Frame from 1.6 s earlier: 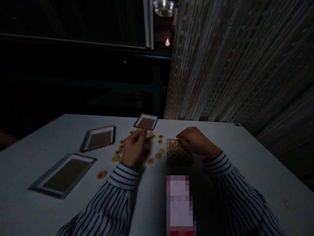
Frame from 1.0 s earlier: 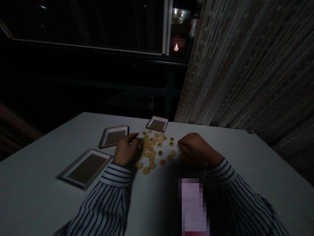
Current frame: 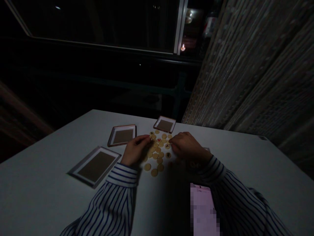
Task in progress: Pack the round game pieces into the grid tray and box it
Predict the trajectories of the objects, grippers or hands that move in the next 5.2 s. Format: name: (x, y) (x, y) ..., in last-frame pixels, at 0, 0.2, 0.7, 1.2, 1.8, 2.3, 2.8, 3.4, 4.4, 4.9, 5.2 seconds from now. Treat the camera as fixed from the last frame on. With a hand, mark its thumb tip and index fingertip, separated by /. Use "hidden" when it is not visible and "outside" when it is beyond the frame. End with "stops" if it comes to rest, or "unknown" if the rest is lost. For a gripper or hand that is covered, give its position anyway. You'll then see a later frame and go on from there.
round wooden game piece with black character: (149, 140) (149, 139) (151, 141) (149, 140) (143, 147) (144, 151) hidden hidden hidden hidden hidden
left hand: (151, 139)/(151, 137) (147, 139)/(148, 136) (149, 141)/(151, 137) (145, 139)/(146, 137) (133, 136)/(135, 135) (137, 137)/(138, 136) (163, 140)/(164, 142) (182, 157)/(176, 159) (173, 136)/(173, 134) (174, 136)/(173, 135) (169, 137)/(168, 135)
right hand: (173, 145)/(171, 146) (170, 143)/(168, 142) (158, 146)/(157, 141) (149, 145)/(148, 141) (147, 151)/(148, 150) (151, 146)/(152, 148) (180, 141)/(176, 141) (187, 137)/(185, 137) (181, 137)/(177, 135) (172, 142)/(171, 135) (174, 143)/(174, 140)

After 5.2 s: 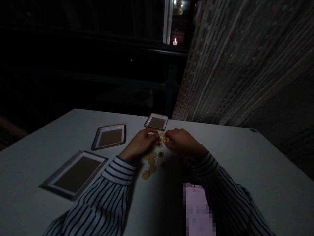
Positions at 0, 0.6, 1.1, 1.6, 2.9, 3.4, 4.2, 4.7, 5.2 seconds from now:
round wooden game piece with red character: (166, 140) (166, 146) (166, 147) (166, 147) (166, 147) (166, 147) hidden hidden hidden
round wooden game piece with black character: hidden hidden hidden hidden (166, 137) (166, 138) (175, 137) (195, 127) (193, 128)
left hand: (160, 136)/(159, 133) (155, 136)/(155, 136) (155, 137)/(155, 138) (155, 137)/(155, 137) (165, 139)/(166, 139) (167, 138)/(166, 138) (175, 138)/(172, 137) (198, 128)/(194, 126) (196, 129)/(192, 127)
right hand: (166, 142)/(166, 139) (166, 147)/(167, 147) (177, 153)/(175, 148) (175, 152)/(175, 150) (170, 139)/(164, 136) (171, 136)/(167, 135) (189, 139)/(183, 137) (203, 129)/(199, 129) (197, 129)/(194, 128)

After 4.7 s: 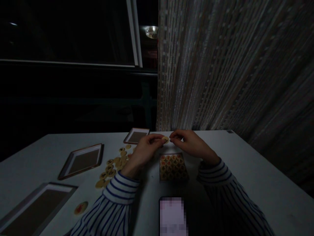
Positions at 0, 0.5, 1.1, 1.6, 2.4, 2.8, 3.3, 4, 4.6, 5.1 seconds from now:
right hand: (172, 140)/(169, 140) (168, 141)/(166, 140) (168, 143)/(164, 143) (167, 142)/(164, 142) (168, 142)/(164, 139) (168, 142)/(164, 139) (169, 140)/(165, 137) (168, 141)/(165, 138) (168, 142)/(164, 140) (168, 142)/(163, 142)

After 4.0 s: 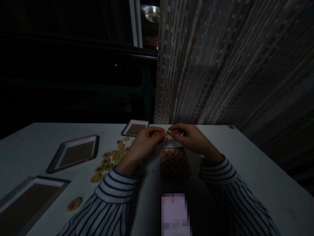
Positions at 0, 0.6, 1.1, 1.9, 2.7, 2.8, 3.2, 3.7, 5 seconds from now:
round wooden game piece with black character: (167, 134) (168, 136) (168, 137) (168, 138) (168, 138) (168, 138) (167, 138) (167, 138) (170, 147)
left hand: (168, 133)/(166, 132) (167, 134)/(166, 131) (167, 135)/(167, 132) (168, 136)/(169, 134) (168, 136)/(168, 135) (168, 137)/(168, 136) (167, 137)/(168, 136) (166, 137)/(167, 137) (161, 143)/(162, 140)
right hand: (172, 134)/(168, 131) (172, 135)/(167, 133) (172, 135)/(165, 135) (172, 135)/(165, 135) (172, 137)/(166, 137) (172, 137)/(166, 137) (172, 136)/(166, 136) (169, 140)/(165, 137) (172, 150)/(170, 147)

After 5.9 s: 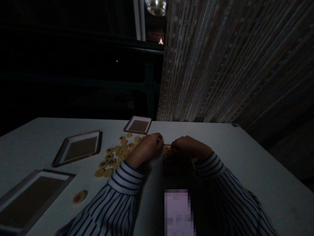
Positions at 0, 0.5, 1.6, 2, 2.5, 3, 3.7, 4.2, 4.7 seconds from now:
round wooden game piece with black character: hidden hidden (156, 142) (156, 142) hidden hidden hidden (155, 135) (157, 129)
left hand: (162, 141)/(163, 139) (162, 142)/(162, 141) (152, 134)/(152, 132) (150, 133)/(151, 132) (156, 139)/(156, 140) (158, 141)/(155, 144) (158, 141)/(156, 143) (157, 137)/(155, 133) (159, 131)/(158, 122)
right hand: (176, 151)/(175, 151) (177, 151)/(174, 151) (175, 143)/(174, 145) (174, 140)/(174, 142) (173, 136)/(172, 135) (173, 134)/(170, 132) (173, 135)/(170, 133) (173, 135)/(170, 132) (171, 130)/(168, 129)

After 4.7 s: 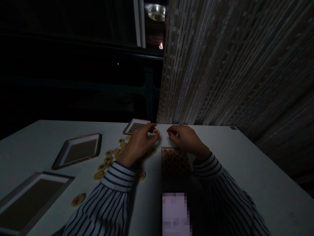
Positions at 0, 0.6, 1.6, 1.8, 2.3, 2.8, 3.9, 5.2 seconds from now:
round wooden game piece with black character: (156, 132) (162, 137) (165, 135) (166, 136) (165, 136) (164, 137) (165, 141) (166, 152)
left hand: (158, 134)/(157, 125) (164, 140)/(165, 128) (165, 138)/(164, 131) (165, 139)/(166, 133) (164, 136)/(163, 133) (163, 136)/(162, 135) (163, 141)/(163, 136) (159, 143)/(160, 139)
right hand: (170, 133)/(167, 132) (167, 134)/(166, 134) (169, 134)/(168, 133) (169, 135)/(168, 133) (169, 136)/(165, 133) (168, 140)/(163, 134) (165, 145)/(163, 139) (169, 154)/(168, 153)

